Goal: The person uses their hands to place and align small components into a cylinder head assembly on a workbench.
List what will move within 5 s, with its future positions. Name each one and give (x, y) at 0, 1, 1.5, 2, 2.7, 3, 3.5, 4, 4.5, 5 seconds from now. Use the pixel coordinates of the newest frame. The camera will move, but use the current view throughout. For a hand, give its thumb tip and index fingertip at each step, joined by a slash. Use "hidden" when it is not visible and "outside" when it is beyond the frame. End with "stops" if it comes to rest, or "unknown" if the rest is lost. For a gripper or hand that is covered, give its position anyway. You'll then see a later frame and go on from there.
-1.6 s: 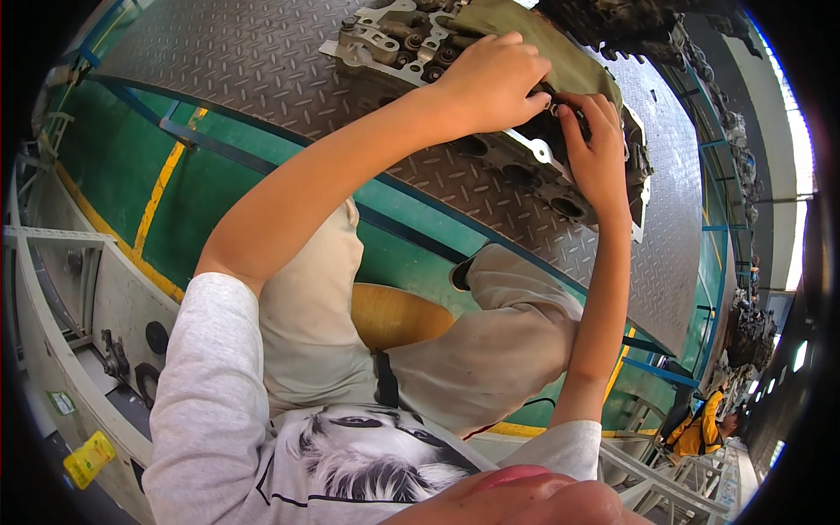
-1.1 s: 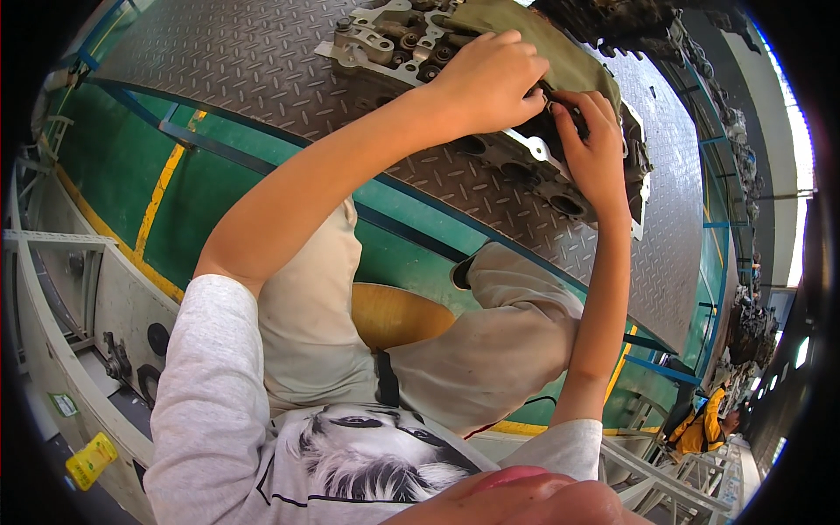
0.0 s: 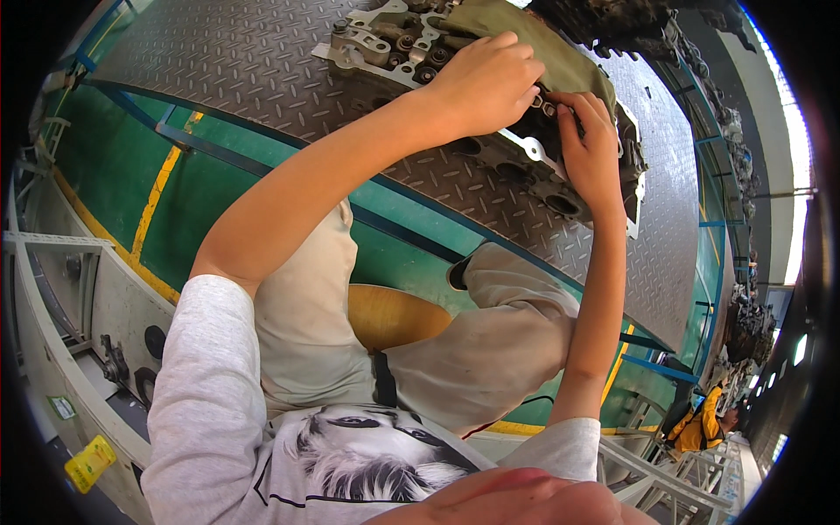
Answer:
left hand: (537, 93)/(528, 76) (531, 95)/(530, 82) (532, 101)/(531, 83) (525, 113)/(531, 93) (525, 104)/(532, 86) (527, 100)/(539, 81) (526, 99)/(539, 81) (526, 98)/(536, 77) (527, 101)/(538, 82) (530, 106)/(537, 92)
right hand: (562, 108)/(555, 98) (557, 109)/(550, 98) (557, 110)/(550, 96) (544, 121)/(549, 103) (542, 121)/(548, 107) (536, 125)/(540, 109) (529, 124)/(538, 112) (529, 130)/(535, 112) (532, 118)/(544, 106) (533, 118)/(547, 103)

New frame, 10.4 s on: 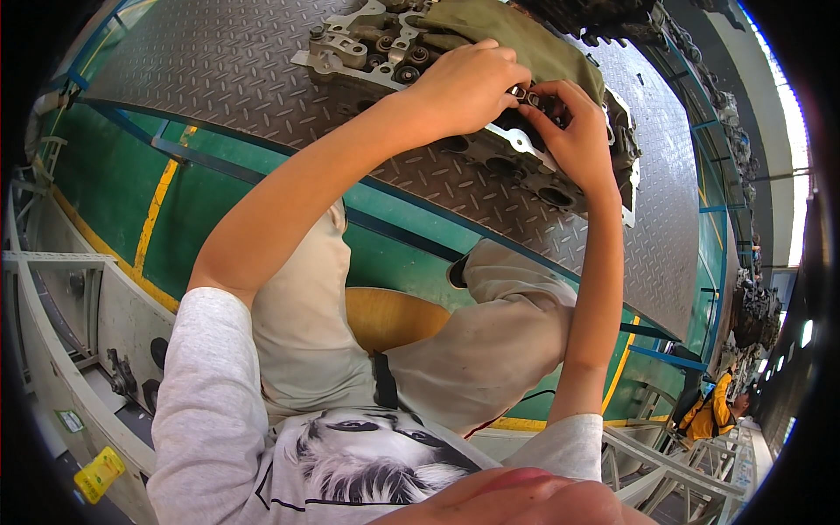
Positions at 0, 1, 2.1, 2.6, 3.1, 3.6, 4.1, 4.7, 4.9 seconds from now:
right hand: (526, 111)/(537, 93) (527, 113)/(533, 88) (527, 111)/(535, 91) (529, 113)/(535, 88) (530, 109)/(540, 84) (528, 111)/(537, 87) (527, 109)/(535, 88) (539, 98)/(538, 91) (540, 98)/(538, 90)

